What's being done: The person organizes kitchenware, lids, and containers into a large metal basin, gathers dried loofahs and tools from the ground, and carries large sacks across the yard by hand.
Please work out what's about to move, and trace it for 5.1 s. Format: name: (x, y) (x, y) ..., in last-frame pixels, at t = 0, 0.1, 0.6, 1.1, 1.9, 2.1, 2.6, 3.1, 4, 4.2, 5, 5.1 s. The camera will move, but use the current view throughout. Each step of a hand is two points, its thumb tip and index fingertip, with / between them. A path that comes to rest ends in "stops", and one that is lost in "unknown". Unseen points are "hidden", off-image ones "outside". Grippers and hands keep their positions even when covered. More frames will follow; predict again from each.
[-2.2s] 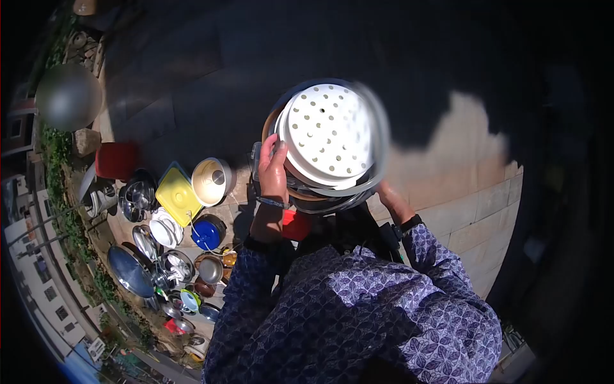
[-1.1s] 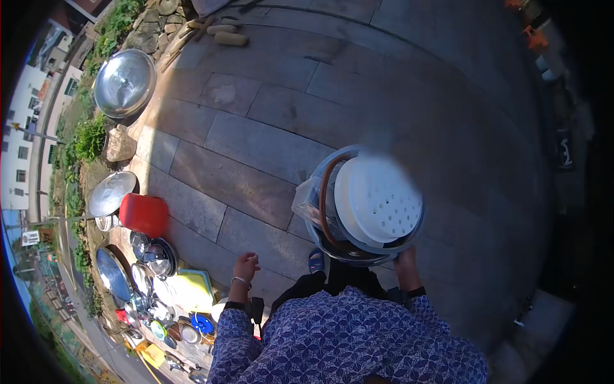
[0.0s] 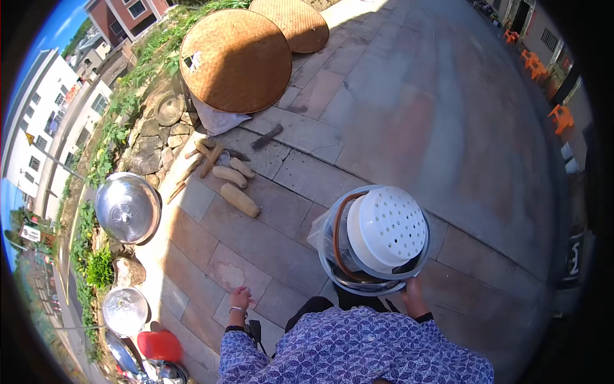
large woven bamboo tray: (236, 60) (236, 60) (236, 60) (236, 60) (229, 55) (229, 57) (227, 46) (238, 45) (260, 101) (283, 135) (336, 186) (334, 193)
steel mixing bowl: (369, 250) (364, 223) (324, 112) (304, 58) (277, 30) (274, 29) (274, 23) (290, 22) (275, 33) (262, 46) (229, 81) (224, 92)
shallow white perforated steamer tray: (391, 226) (384, 198) (341, 93) (317, 45) (293, 14) (290, 13) (285, 11) (294, 13) (268, 13) (256, 22) (207, 65) (204, 74)
clear rectangular plastic container: (324, 232) (319, 205) (290, 109) (278, 60) (265, 33) (262, 32) (260, 30) hidden hidden hidden hidden hidden
brown sealing ring: (363, 237) (356, 210) (320, 106) (300, 56) (278, 29) (275, 27) (273, 22) (269, 24) (262, 29) (248, 43) (217, 89) (211, 101)
gray sealing ring: (384, 236) (378, 208) (337, 101) (313, 50) (288, 21) (285, 20) (281, 16) (293, 17) hidden hidden hidden hidden
left hand: (248, 285)/(248, 283) (249, 282)/(249, 282) (231, 209)/(232, 210) (225, 77)/(224, 79) (202, 23)/(196, 23) (200, 23)/(193, 25) (208, 10)/(203, 13) (234, 1)/(226, 2) (254, 23)/(250, 21) (288, 42)/(292, 39) (312, 97)/(336, 94) (308, 109)/(332, 105)
right hand: (404, 267)/(405, 258) (399, 242)/(400, 233) (354, 115)/(354, 113) (326, 51)/(327, 54) (295, 16)/(295, 21) (291, 15)/(292, 19) (291, 9)/(292, 13) (307, 11)/(306, 15) (292, 19)/(287, 21) (281, 28)/(276, 32) (233, 57)/(230, 60) (233, 65)/(230, 68)

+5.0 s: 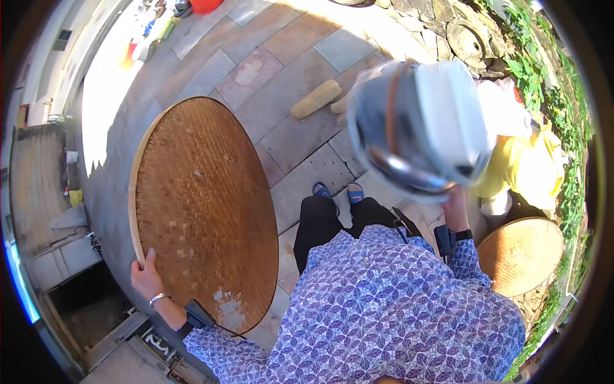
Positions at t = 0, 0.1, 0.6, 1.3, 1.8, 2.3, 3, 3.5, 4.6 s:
large woven bamboo tray: (205, 213) (199, 206) (165, 157) (129, 75) (109, 85) (100, 95) (105, 83) (122, 94) (123, 91)
steel mixing bowl: (403, 149) (398, 131) (353, 79) (254, 12) (185, 2) (153, 20) (137, 26) (133, 26) (126, 28)
shallow white perforated steamer tray: (459, 120) (451, 108) (396, 42) outside outside (157, 2) (140, 7) (131, 10) (128, 22)
clear rectangular plastic container: hidden hidden hidden hidden hidden (140, 27) (127, 32) hidden (114, 41)
brown sealing ring: (395, 123) (390, 105) (349, 49) (249, 3) hidden hidden (133, 25) hidden (125, 29)
left hand: (150, 250)/(146, 266) (142, 238)/(138, 255) (103, 153)/(98, 167) (97, 92)/(90, 104) (78, 98)/(73, 107) (69, 97)/(67, 104) (92, 80)/(88, 83) (121, 72)/(119, 76) (123, 71)/(121, 78)
right hand: (447, 178)/(447, 169) (442, 170)/(442, 160) (379, 107)/(381, 98) (277, 12)/(279, 8) outside (163, 11)/(164, 10) (143, 15)/(144, 14) (135, 16)/(136, 15) (134, 16)/(134, 17)

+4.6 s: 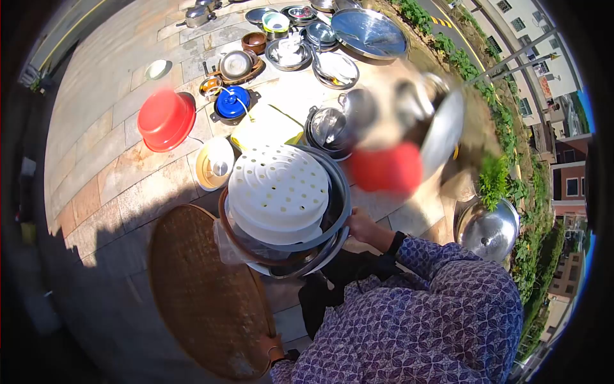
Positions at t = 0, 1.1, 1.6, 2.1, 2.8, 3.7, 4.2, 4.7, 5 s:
large woven bamboo tray: (206, 293) (209, 275) stops
large perforated steel basin: (487, 230) (487, 230) (487, 230) (487, 230) (487, 230) (495, 232) (491, 234) (493, 252) (479, 268)
steel mixing bowl: (293, 235) (377, 292) (430, 279) (438, 279) (463, 273) (490, 276) (479, 279) (466, 285) (457, 289)
shallow white perforated steamer tray: (279, 184) (378, 254) (434, 244) (452, 252) (490, 267) (507, 293) (504, 300) (496, 308) (491, 314)
clear rectangular plastic container: (230, 245) (337, 300) hidden hidden hidden (493, 264) (478, 277) (465, 282) (456, 289)
brown sealing ring: (273, 219) (369, 280) (428, 264) (441, 266) (467, 263) (491, 276) (477, 290) (462, 297) (452, 302)
gray sealing ring: (293, 200) (387, 269) (439, 258) (448, 264) (468, 269) (490, 289) (478, 299) (462, 306) (452, 310)
left hand: (282, 336)/(266, 336) (315, 310)/(312, 305) (398, 274)/(388, 267) (412, 268)/(405, 265) (473, 230)/(463, 236) (510, 218)/(510, 213) (514, 227)/(516, 220) (507, 248)/(506, 247) (488, 272)/(487, 272)
right hand: (339, 221)/(334, 220) (410, 288)/(408, 284) (452, 280)/(451, 278) (453, 289)/(451, 288) (461, 297)/(459, 294) (492, 294)/(488, 293) (487, 296)/(478, 299) (473, 301)/(464, 300) (463, 302)/(455, 302)

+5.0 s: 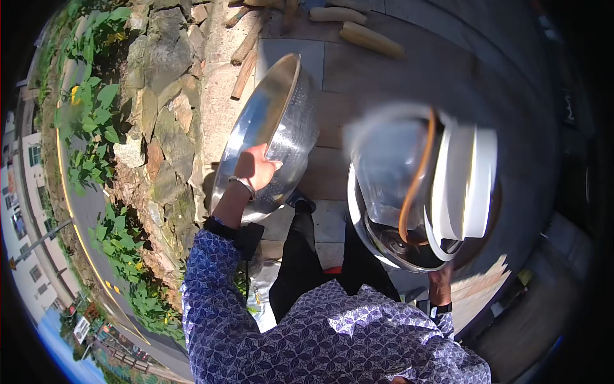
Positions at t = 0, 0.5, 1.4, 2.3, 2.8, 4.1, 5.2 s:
large perforated steel basin: (269, 139) (336, 110) (336, 118) (341, 128) stops
steel mixing bowl: (403, 211) (432, 227) (391, 185) (353, 159) (355, 165) (364, 178) (360, 178)
shallow white perforated steamer tray: (482, 182) (500, 219) (432, 154) (336, 99) stops
white steamer basket with tab handles: hidden hidden hidden (348, 133) (356, 121) (372, 120) (372, 120)
round steel lid with knob: hidden hidden hidden (345, 176) (344, 175) (307, 161) (328, 148)
clear rectangular plastic container: (384, 178) (422, 197) (350, 154) (307, 135) hidden (331, 150) (313, 114)
brown sealing ring: (420, 180) (462, 209) (397, 152) (340, 137) (340, 129) (357, 146) (370, 123)
gray sealing ring: (443, 192) (426, 187) (402, 180) (354, 143) (356, 138) (356, 113) (356, 113)
left hand: (280, 162)/(277, 155) (365, 162)/(365, 159) (342, 190)/(343, 185) (331, 140)/(328, 140) (343, 115)/(343, 115) (306, 179)/(308, 174) (316, 95)/(304, 86)
right hand: (447, 249)/(444, 235) (462, 266)/(459, 257) (425, 201)/(425, 195) (379, 169)/(377, 168) (379, 181)/(378, 180) (385, 193)/(383, 196) (383, 195)/(381, 197)

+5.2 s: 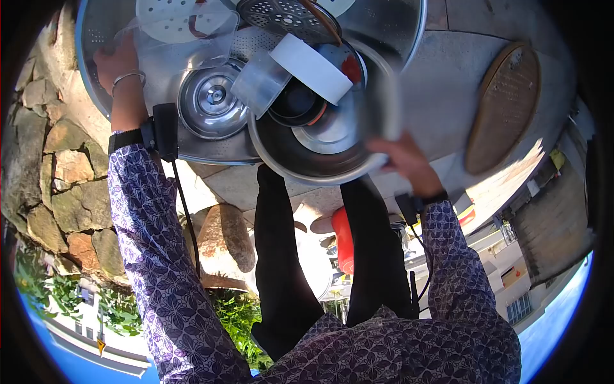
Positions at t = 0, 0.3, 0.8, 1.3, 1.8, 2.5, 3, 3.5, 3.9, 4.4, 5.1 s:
steel mixing bowl: (324, 113) (329, 110) (322, 104) (322, 107) (325, 105) (322, 106) (319, 107) (349, 107) (364, 98) (395, 53) (478, 105)
small deep white steamer basket: (311, 69) (310, 69) (309, 71) (294, 73) (295, 72) outside stops
clear rectangular plastic container: (184, 43) (189, 64) stops
clear round plastic container: (260, 83) (265, 79) (237, 74) (182, 44) outside outside hidden hidden hidden hidden hidden
black pot with orange handle: (297, 104) (299, 103) (288, 101) (294, 107) (294, 97) (295, 84) (290, 87) (280, 106) (252, 154) (261, 178) (250, 179)
small black inner pot: hidden hidden hidden hidden hidden (290, 83) (285, 88) (275, 108) (249, 157) (261, 181) (249, 181)
blue-rimmed enamel dish with red flower: (347, 65) (344, 65) (342, 65) (341, 66) (334, 69) (324, 74) (327, 74) (318, 80) (341, 72) (363, 46) (337, 62)
left hand: (135, 33)/(109, 42) (275, 109)/(258, 73) (211, 68)/(206, 42) (205, 1)/(192, 3) (282, 87)/(279, 80) (268, 106)/(250, 105) (284, 103)/(284, 103) (269, 128)/(264, 121) (243, 178)/(240, 167) (250, 201)/(247, 188) (240, 202)/(234, 190)
right hand: (380, 138)/(377, 139) (380, 139)/(377, 140) (374, 139)/(371, 139) (372, 141)/(369, 143) (371, 139)/(369, 142) (366, 143)/(362, 146) (363, 142)/(360, 143) (386, 143)/(382, 140) (414, 128)/(409, 125) (433, 43)/(450, 19) (494, 178)/(493, 178)

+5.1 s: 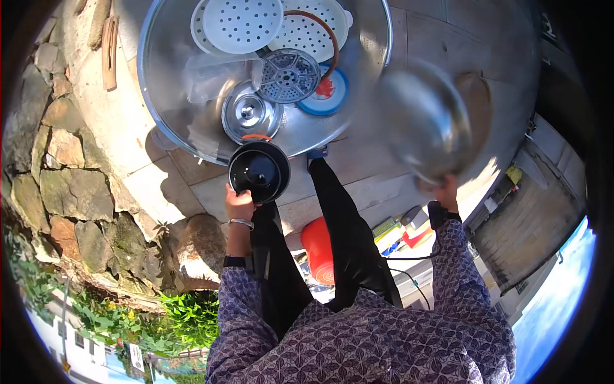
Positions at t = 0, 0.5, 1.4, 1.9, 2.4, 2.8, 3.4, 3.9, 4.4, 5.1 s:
large perforated steel basin: (264, 58) (264, 58) (264, 58) (264, 58) (264, 58) (264, 58) (264, 58) (264, 58) (264, 58) (249, 77)
steel mixing bowl: (425, 120) (407, 119) (385, 112) stops
black pot with orange handle: (259, 171) (278, 163) (318, 154) (308, 148) (312, 139) (350, 94) (352, 56) stops
small black inner pot: (256, 174) (282, 163) (315, 150) (307, 145) (310, 140) (264, 133) (225, 121) (291, 136) (357, 118) (216, 95)
left hand: (247, 191)/(242, 181) (274, 173)/(266, 156) (307, 167)/(308, 150) (294, 153)/(282, 126) (287, 134)/(284, 117) (245, 132)/(250, 123) (213, 133)/(207, 122) (280, 126)/(275, 129) (250, 176)/(248, 179) (242, 163)/(239, 158)
right hand: (441, 170)/(441, 169) (398, 149)/(396, 146) (361, 135)/(340, 127) (328, 135)/(322, 117) (336, 132)/(331, 113) (369, 91)/(374, 74) (356, 57)/(368, 42) (305, 156)/(307, 149) (385, 125)/(368, 123) (220, 113)/(223, 115)

